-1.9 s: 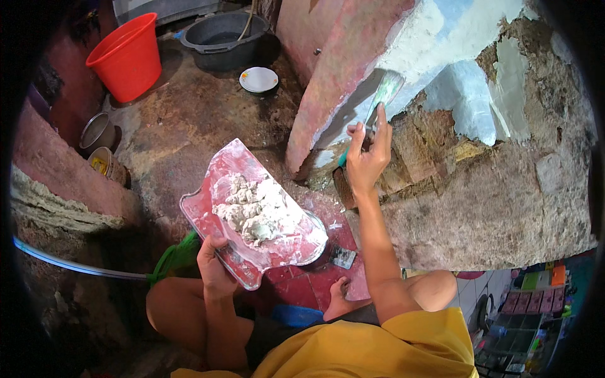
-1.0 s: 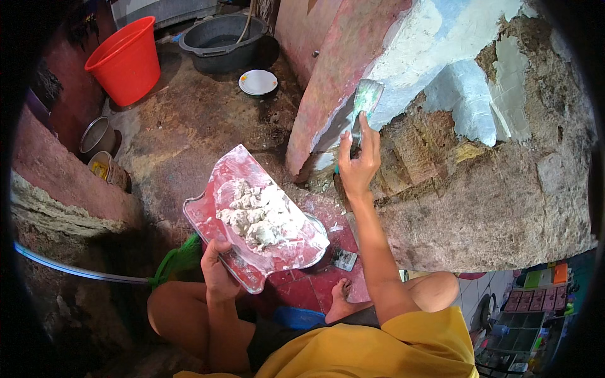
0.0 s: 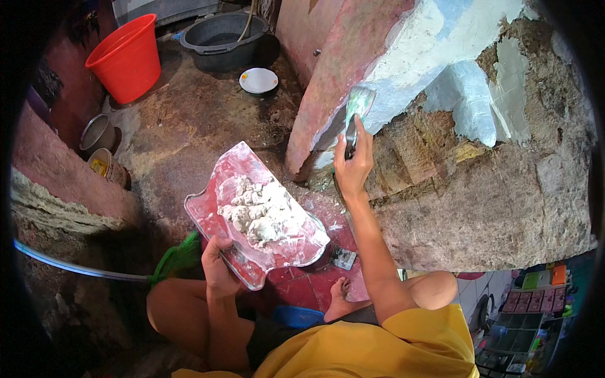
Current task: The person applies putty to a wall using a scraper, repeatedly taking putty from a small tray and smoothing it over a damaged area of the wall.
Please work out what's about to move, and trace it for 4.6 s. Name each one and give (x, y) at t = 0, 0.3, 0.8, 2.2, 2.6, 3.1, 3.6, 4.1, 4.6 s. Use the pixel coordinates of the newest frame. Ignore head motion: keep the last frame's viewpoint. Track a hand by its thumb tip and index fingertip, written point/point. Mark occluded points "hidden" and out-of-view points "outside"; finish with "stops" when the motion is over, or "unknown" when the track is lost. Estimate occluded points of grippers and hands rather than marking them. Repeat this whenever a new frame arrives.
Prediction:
red plastic tray of putty: (254, 216) (260, 220) (260, 229) (255, 221) (266, 220) (266, 221) (261, 223) stops
metal scraper with teal handle: (354, 121) (343, 195) (348, 235) (430, 63) (327, 197) (395, 183) (316, 202) (366, 120) (386, 105)
right hand: (347, 138)/(359, 120) (345, 208)/(341, 186) (365, 243)/(343, 235) (453, 96)/(439, 66) (383, 210)/(333, 196) (397, 200)/(383, 185) (330, 212)/(318, 201) (369, 142)/(365, 125) (393, 114)/(390, 105)

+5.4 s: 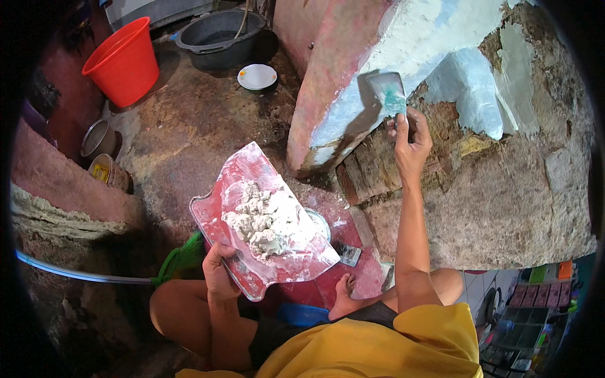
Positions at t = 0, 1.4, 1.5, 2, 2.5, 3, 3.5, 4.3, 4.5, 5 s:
red plastic tray of putty: hidden (263, 223) (263, 223) (266, 221) (267, 221) (274, 222) (267, 225) (269, 229) (272, 229) (255, 213)
metal scraper with teal handle: (394, 104) (412, 66) (416, 60) (387, 76) (378, 79) (368, 174) (350, 227) (355, 212) (341, 213) (372, 234)
right hand: (400, 117)/(399, 109) (452, 87)/(423, 51) (457, 85)/(427, 46) (422, 93)/(411, 83) (407, 93)/(398, 89) (382, 187)/(371, 159) (363, 235)/(355, 217) (359, 215)/(350, 221) (343, 224)/(334, 212) (374, 244)/(368, 248)

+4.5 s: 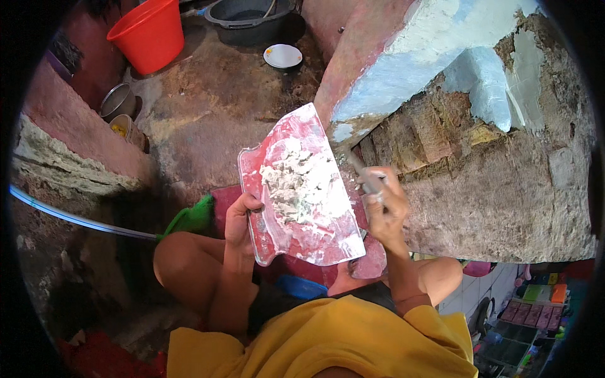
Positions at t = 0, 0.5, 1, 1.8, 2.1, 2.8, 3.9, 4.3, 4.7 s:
red plastic tray of putty: (298, 189) (282, 173) (290, 176) (293, 178) (292, 179) (299, 183) (290, 176) stops
metal scraper with teal handle: (366, 180) (387, 211) (374, 217) (419, 96) (420, 83) (361, 183) (424, 77) (428, 69) (430, 76)
left hand: (254, 204)/(280, 175) (256, 199)/(270, 183) (262, 202)/(273, 183) (262, 195)/(277, 174) stops
right hand: (366, 191)/(360, 178) (388, 221)/(382, 224) (381, 228)/(376, 232) (438, 127)/(425, 97) (443, 115)/(426, 83) (392, 192)/(373, 181) (450, 83)/(449, 83) (455, 72)/(454, 73) (452, 73)/(451, 73)

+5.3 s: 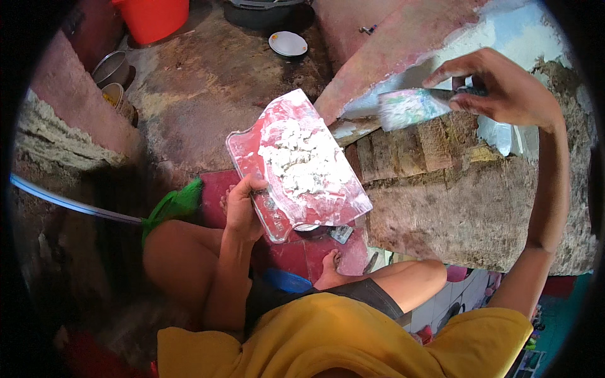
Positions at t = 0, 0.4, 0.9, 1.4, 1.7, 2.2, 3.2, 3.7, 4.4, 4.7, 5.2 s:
metal scraper with teal handle: (430, 104) (387, 187) (432, 83) (434, 61) (457, 45) (443, 68) (456, 65) (469, 62) (459, 63) (465, 59) (455, 60)
right hand: (447, 107)/(431, 89) (406, 185)/(389, 169) (454, 93)/(446, 80) (451, 50)/(459, 53) (475, 45)/(467, 30) (463, 62)/(446, 57) (484, 66)/(460, 55) (496, 64)/(474, 52) (487, 65)/(467, 51) (491, 67)/(473, 49) (486, 68)/(465, 49)

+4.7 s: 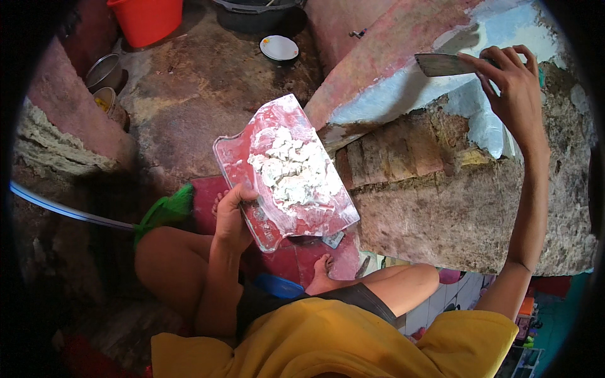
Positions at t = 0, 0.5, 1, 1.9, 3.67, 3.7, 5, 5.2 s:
metal scraper with teal handle: (457, 64) (447, 65) (436, 78) (460, 69) (469, 67) (465, 67) (470, 66) (461, 67)
right hand: (483, 72)/(464, 54) (478, 73)/(457, 54) (467, 82)/(444, 68) (494, 86)/(466, 62) (497, 82)/(478, 60) (495, 82)/(476, 60) (500, 84)/(479, 57) (489, 80)/(470, 57)

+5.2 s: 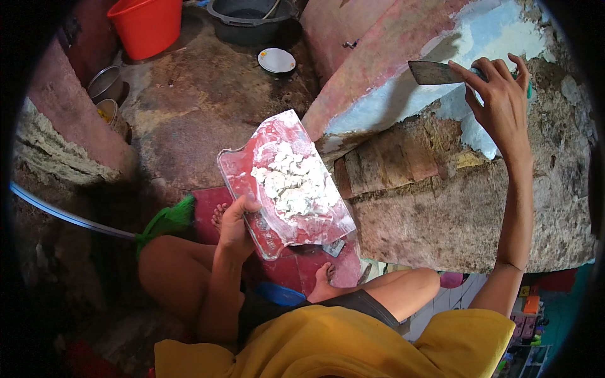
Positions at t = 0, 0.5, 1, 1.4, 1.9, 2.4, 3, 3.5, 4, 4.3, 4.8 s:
red plastic tray of putty: (285, 185) (286, 186) (286, 186) (287, 186) (295, 192) (305, 197) (298, 175) (294, 169) (287, 174) (282, 174) (280, 179)
metal scraper with teal handle: (449, 74) (450, 73) (438, 75) (433, 65) (470, 53) (380, 189) (433, 204) (399, 256) (388, 277) (394, 269) (362, 272)
right hand: (476, 84)/(457, 63) (478, 82)/(458, 61) (466, 79)/(450, 65) (458, 67)/(443, 55) (495, 58)/(486, 44) (398, 198)/(392, 179) (437, 224)/(431, 212) (409, 281)/(405, 247) (395, 306)/(394, 266) (399, 299)/(398, 260) (373, 293)/(374, 266)

